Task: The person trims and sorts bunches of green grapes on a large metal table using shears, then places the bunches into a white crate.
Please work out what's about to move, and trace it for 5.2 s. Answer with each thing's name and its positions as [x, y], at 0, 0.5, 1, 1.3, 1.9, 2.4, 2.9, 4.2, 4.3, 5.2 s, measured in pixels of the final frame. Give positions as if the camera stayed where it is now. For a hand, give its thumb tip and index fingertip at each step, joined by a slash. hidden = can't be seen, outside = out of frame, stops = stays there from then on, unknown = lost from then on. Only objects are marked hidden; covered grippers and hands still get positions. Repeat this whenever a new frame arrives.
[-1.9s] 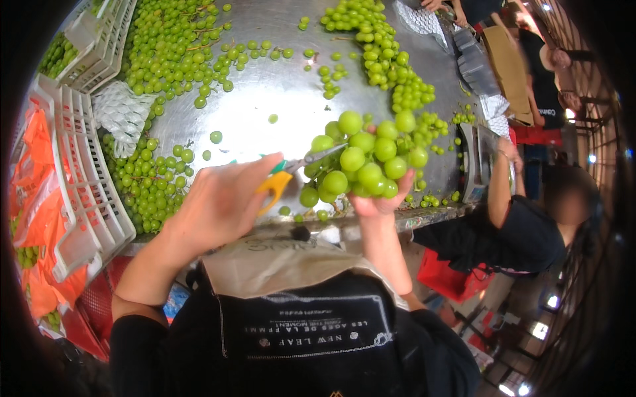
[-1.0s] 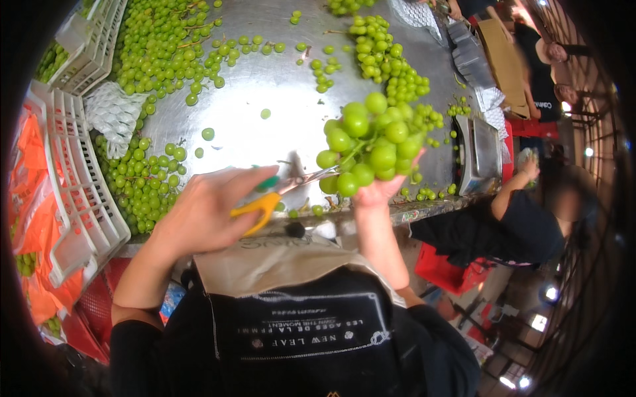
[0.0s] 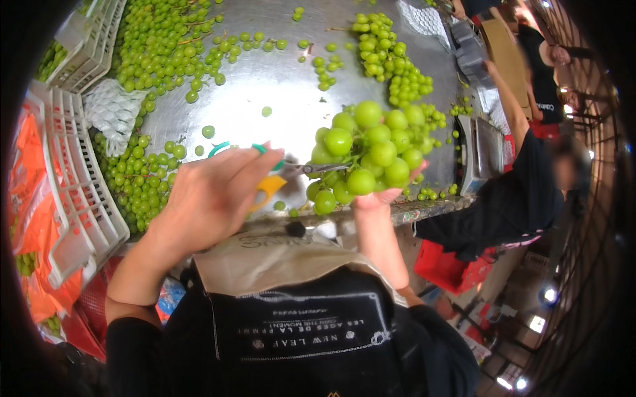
shears with yellow and green handles: [280, 173] [286, 182] [232, 182] [236, 169] [236, 169] [236, 169] [236, 169] [246, 157] [249, 161] [298, 160]
bunch of green grapes: [366, 148] [364, 151] [367, 133] [361, 133] [360, 131] [352, 133] [361, 130] [381, 141] stops
left hand: [252, 195]/[276, 155] [259, 203]/[272, 167] [245, 192]/[238, 182] [311, 169]/[298, 151] [302, 144]/[298, 120] [297, 149]/[300, 138] [226, 194]/[223, 176] [230, 168]/[236, 151] [233, 171]/[236, 154] [247, 170]/[279, 128]

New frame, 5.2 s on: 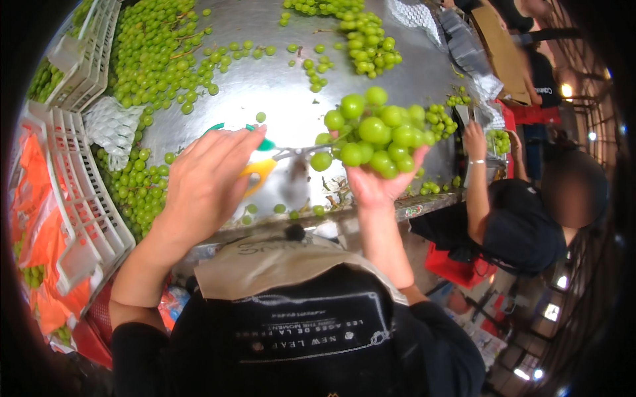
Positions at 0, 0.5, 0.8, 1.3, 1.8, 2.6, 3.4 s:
shears with yellow and green handles: [268, 157] [263, 156] [261, 156] [259, 159] [240, 183] [240, 196] [240, 196]
bunch of green grapes: [375, 133] [371, 133] [373, 132] [368, 134] [370, 131] [301, 125] [336, 140]
left hand: [238, 173]/[264, 130] [237, 170]/[257, 131] [237, 169]/[257, 131] [238, 174]/[254, 137] [236, 192]/[236, 175] [261, 94]/[303, 100] [308, 137]/[314, 114]
right hand: [430, 145]/[395, 109] [427, 146]/[387, 109] [428, 146]/[387, 110] [423, 148]/[384, 111] [419, 146]/[385, 111] [344, 148]/[351, 104] [380, 124]/[326, 107]

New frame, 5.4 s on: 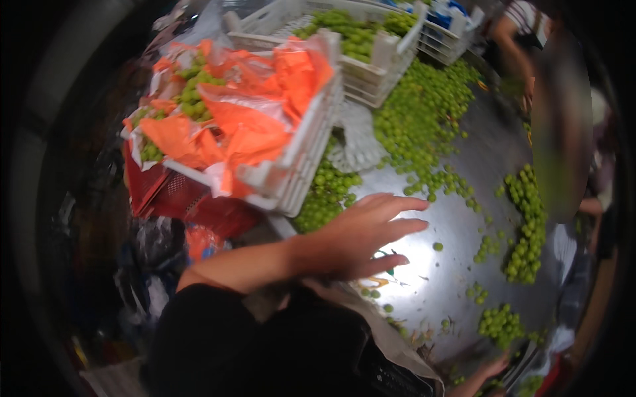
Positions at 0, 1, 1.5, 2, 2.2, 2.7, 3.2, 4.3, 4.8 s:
shears with yellow and green handles: [386, 272] [386, 272] [386, 272] [386, 272] [386, 272] [386, 272] [400, 280] [394, 290] [405, 282]
large bunch of green grapes: [196, 91] [207, 97] [178, 59] [405, 127] [458, 160] [472, 233] [465, 256] [461, 260] [462, 263]
left hand: [398, 253]/[418, 221] [180, 99]/[180, 97] [155, 22]/[154, 16] unknown
right hand: [502, 352]/[509, 349] [495, 312]/[504, 305] [484, 308]/[494, 299] [454, 307]/[466, 302] [457, 327]/[474, 325] [481, 367]/[486, 362] [445, 293]/[436, 293] [447, 284]/[438, 288] [449, 275]/[438, 281]

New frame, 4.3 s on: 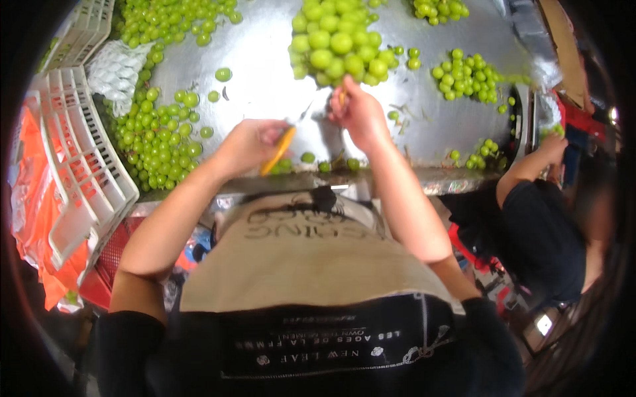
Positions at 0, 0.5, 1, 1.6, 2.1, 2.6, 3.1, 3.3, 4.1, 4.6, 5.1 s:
shears with yellow and green handles: [286, 141] [292, 120] [299, 101] [307, 88] [323, 97] [311, 111] [318, 108] [309, 128] [284, 97] [294, 100] [268, 118]
large bunch of green grapes: [338, 40] [341, 41] [343, 43] [348, 48] [360, 45] [359, 44] [359, 44] [359, 44] [322, 37] [312, 39] [312, 42]
left hand: [286, 154]/[292, 129] [290, 128]/[300, 111] [299, 112]/[307, 98] [309, 90]/[314, 91] [337, 96]/[336, 100] [331, 105]/[330, 115] [330, 115]/[319, 122] [307, 140]/[300, 138] [295, 97]/[291, 98] [301, 106]/[288, 117] [274, 122]/[269, 132]
right hand: [347, 77]/[339, 91] [334, 67]/[330, 84] [333, 71]/[333, 92] [364, 75]/[350, 92] [373, 80]/[356, 94] [316, 83]/[307, 102] [317, 93]/[312, 105] [312, 132]/[307, 135] [341, 70]/[351, 17] [330, 78]/[349, 37] [317, 92]/[328, 50]

